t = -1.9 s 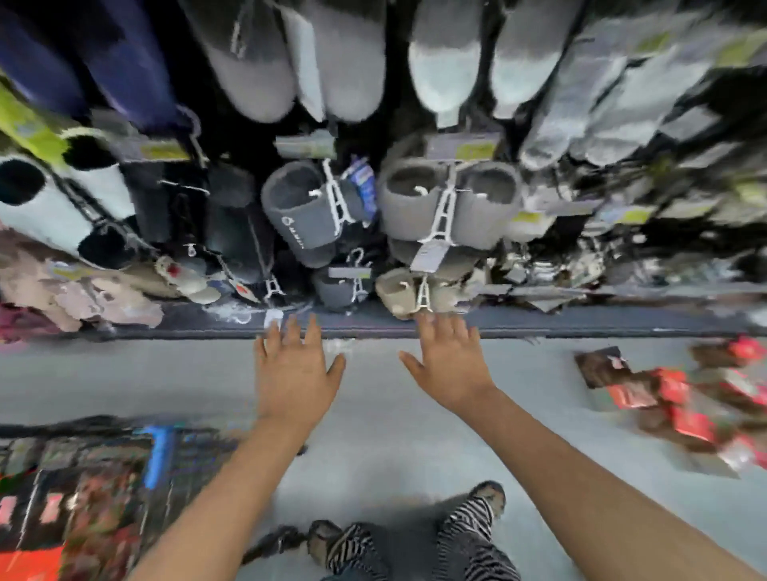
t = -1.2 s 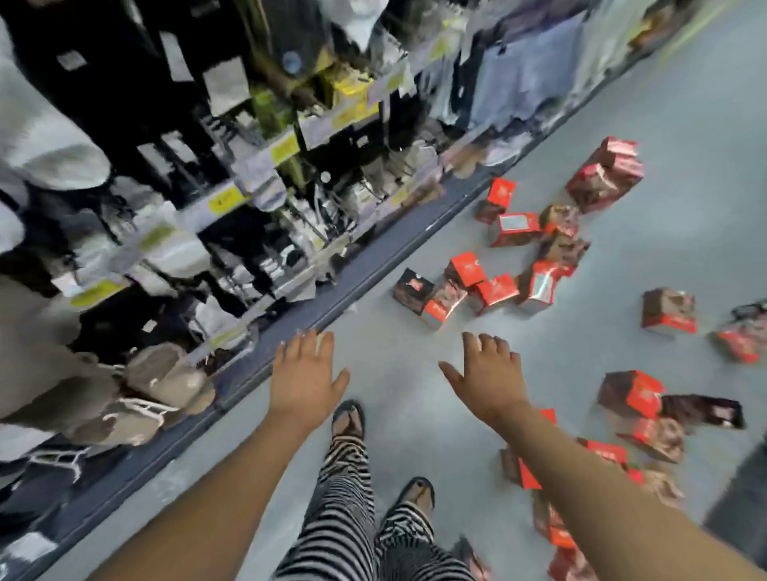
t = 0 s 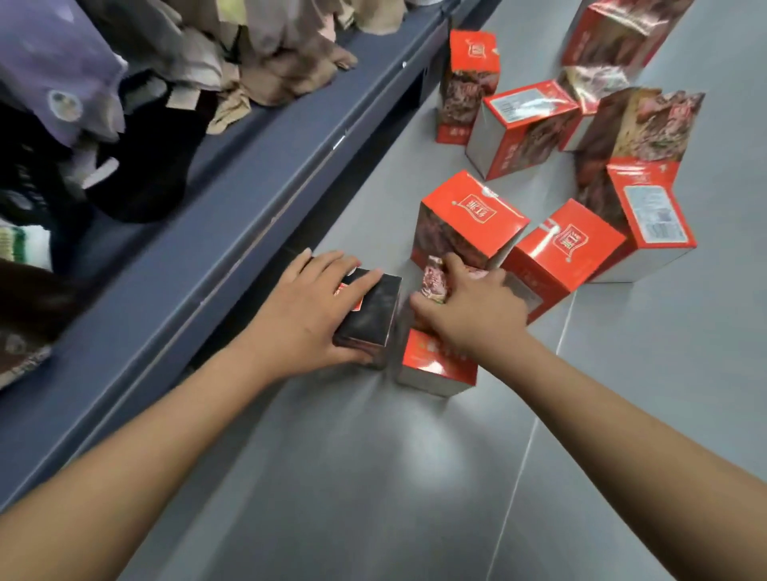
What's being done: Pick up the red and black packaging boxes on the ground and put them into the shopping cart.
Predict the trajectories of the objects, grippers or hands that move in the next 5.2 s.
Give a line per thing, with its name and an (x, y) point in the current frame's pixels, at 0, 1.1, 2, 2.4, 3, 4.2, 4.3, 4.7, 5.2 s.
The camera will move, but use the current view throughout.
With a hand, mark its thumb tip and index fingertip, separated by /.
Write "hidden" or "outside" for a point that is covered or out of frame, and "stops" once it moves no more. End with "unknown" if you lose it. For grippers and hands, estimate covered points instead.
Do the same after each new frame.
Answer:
red packaging box: (441, 335) (487, 325) hidden hidden hidden hidden hidden hidden hidden
left hand: (379, 356)/(371, 274) (399, 337)/(369, 250) unknown
right hand: (411, 288)/(444, 256) (479, 347)/(508, 295) unknown

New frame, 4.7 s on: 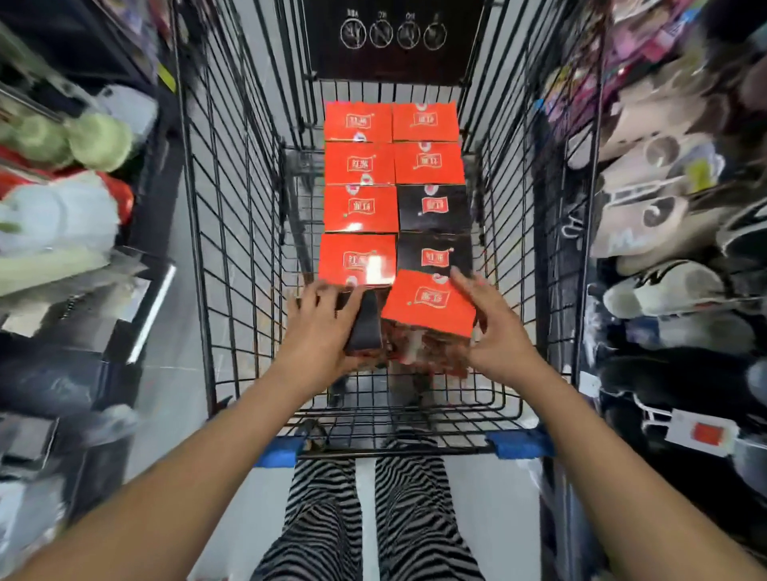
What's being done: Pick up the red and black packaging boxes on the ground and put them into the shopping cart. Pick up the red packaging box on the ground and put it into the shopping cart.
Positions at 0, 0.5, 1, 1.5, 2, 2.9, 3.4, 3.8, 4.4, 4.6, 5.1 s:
red packaging box: (428, 317) (444, 313) (441, 307) (442, 306) (442, 315) stops
left hand: (364, 364)/(350, 288) (388, 350)/(349, 271) (389, 344)/(331, 266) (393, 342)/(333, 263) (442, 358)/(433, 262) outside outside outside outside outside outside
right hand: (438, 344)/(452, 267) (432, 329)/(469, 282) (435, 308)/(455, 277) (443, 309)/(472, 285) (493, 405)/(553, 367) outside outside outside outside outside outside

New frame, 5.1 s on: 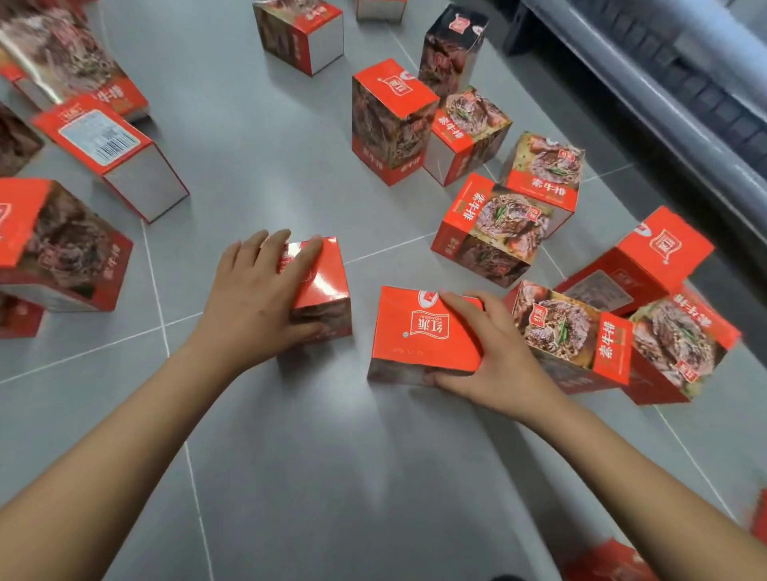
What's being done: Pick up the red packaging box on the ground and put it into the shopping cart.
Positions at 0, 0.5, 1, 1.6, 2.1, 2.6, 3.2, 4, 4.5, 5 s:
red packaging box: (316, 287) (307, 266) hidden hidden hidden hidden hidden hidden hidden hidden
red packaging box: (425, 335) (456, 301) hidden hidden hidden hidden hidden hidden hidden hidden
left hand: (331, 323)/(308, 241) (317, 306)/(292, 206) unknown
right hand: (426, 374)/(436, 293) (459, 307)/(494, 251) unknown

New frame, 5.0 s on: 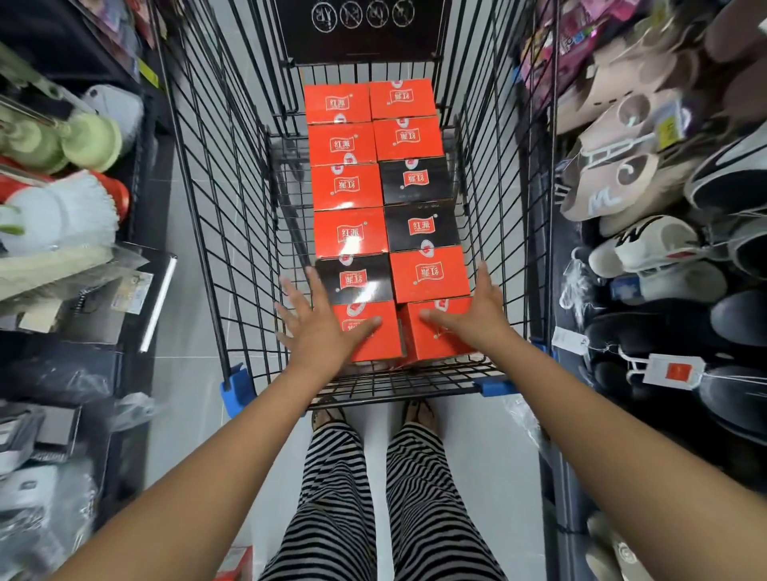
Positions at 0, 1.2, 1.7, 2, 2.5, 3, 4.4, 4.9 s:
left hand: (381, 317)/(310, 264) (383, 326)/(316, 273) (346, 298)/(286, 272) (143, 480)/(39, 458) outside outside outside outside
right hand: (419, 311)/(480, 261) (416, 336)/(450, 256) (388, 311)/(414, 246) (202, 447)/(209, 350) outside outside (209, 576)/(163, 548) (207, 576)/outside

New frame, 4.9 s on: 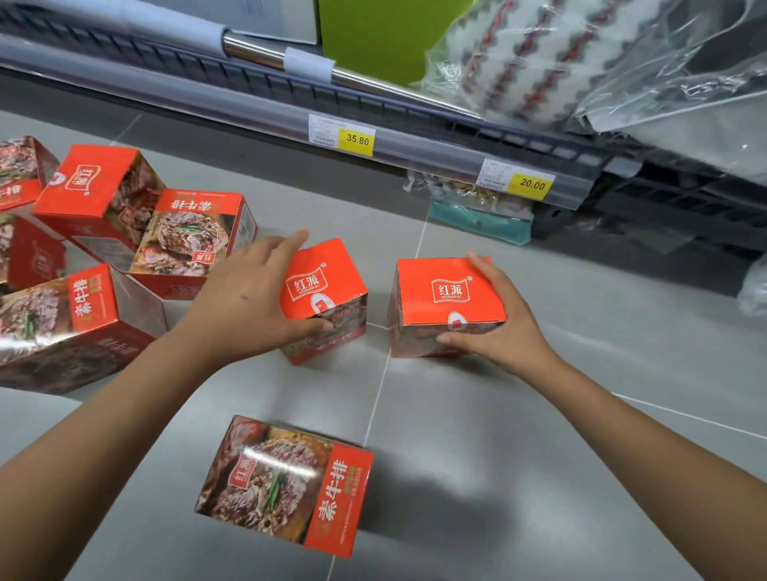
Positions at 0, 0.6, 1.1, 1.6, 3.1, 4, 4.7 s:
red packaging box: (324, 297) (321, 262) hidden hidden hidden hidden hidden
left hand: (332, 323)/(304, 230) (334, 279)/(318, 196) unknown
right hand: (436, 340)/(468, 252) (450, 294)/(498, 249) unknown

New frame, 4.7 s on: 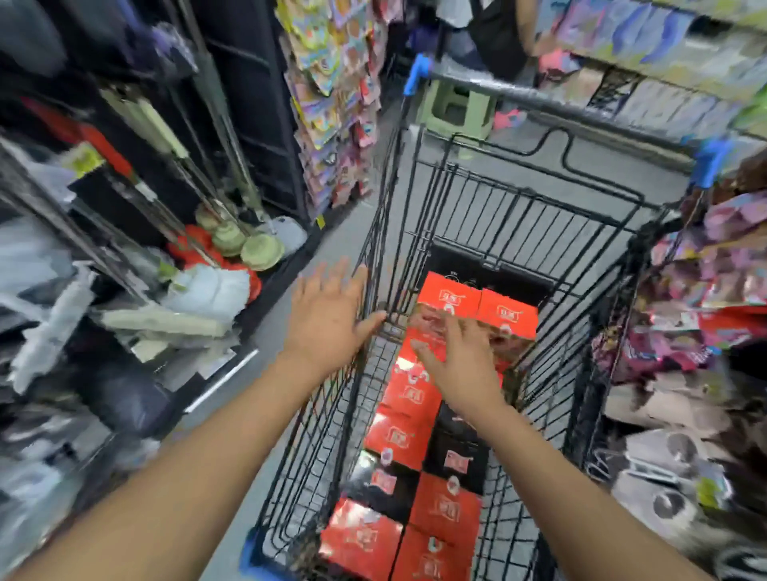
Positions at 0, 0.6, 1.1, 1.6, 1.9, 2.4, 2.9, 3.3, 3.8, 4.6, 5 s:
left hand: (383, 309)/(361, 260) outside outside outside outside outside outside outside outside outside outside
right hand: (414, 340)/(439, 314) outside/(23, 490) outside outside outside outside outside outside outside outside outside

